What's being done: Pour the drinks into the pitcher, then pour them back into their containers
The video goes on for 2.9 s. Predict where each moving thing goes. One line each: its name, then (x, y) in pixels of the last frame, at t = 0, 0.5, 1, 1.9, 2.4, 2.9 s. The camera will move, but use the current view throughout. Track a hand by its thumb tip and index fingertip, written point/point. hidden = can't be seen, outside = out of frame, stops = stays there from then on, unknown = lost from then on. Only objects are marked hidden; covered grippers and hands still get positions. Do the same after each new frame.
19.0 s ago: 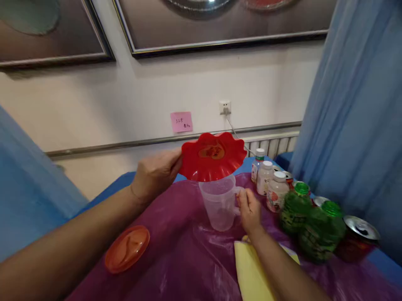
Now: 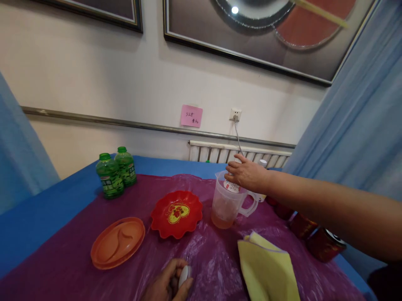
white-capped bottle with pink-patterned label: (232, 179) (242, 174) (260, 171) (253, 234) (256, 242) (234, 261)
right hand: (234, 178)/(231, 179) (245, 170)/(235, 169) (252, 178)/(258, 166) (218, 247)/(223, 221) (214, 267)/(212, 236) (212, 297)/(210, 250)

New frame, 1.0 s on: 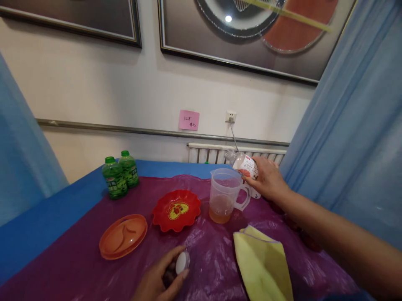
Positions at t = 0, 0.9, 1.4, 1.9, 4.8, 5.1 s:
white-capped bottle with pink-patterned label: (244, 165) (210, 226) (215, 241) (204, 251) (106, 190) (106, 190)
white-capped bottle with yellow-patterned label: (254, 191) (254, 191) (254, 191) (254, 191) (239, 252) (232, 254)
left hand: (184, 269)/(185, 250) (201, 229)/(204, 211) (219, 239)/(232, 227) (217, 267)/(224, 219) (228, 252)/(237, 226) (241, 258)/(240, 235)
right hand: (243, 174)/(248, 163) (213, 238)/(217, 214) (209, 254)/(207, 227) (206, 278)/(204, 239) (249, 297)/(224, 249) (232, 299)/(214, 254)

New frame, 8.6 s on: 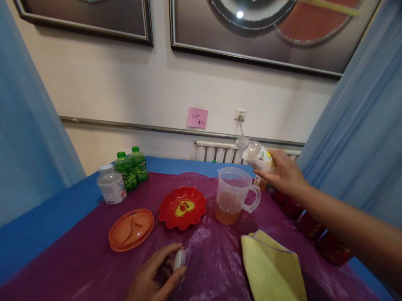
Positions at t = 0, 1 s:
white-capped bottle with yellow-patterned label: (257, 156) (207, 226)
right hand: (255, 171)/(259, 155) (206, 245)/(208, 213)

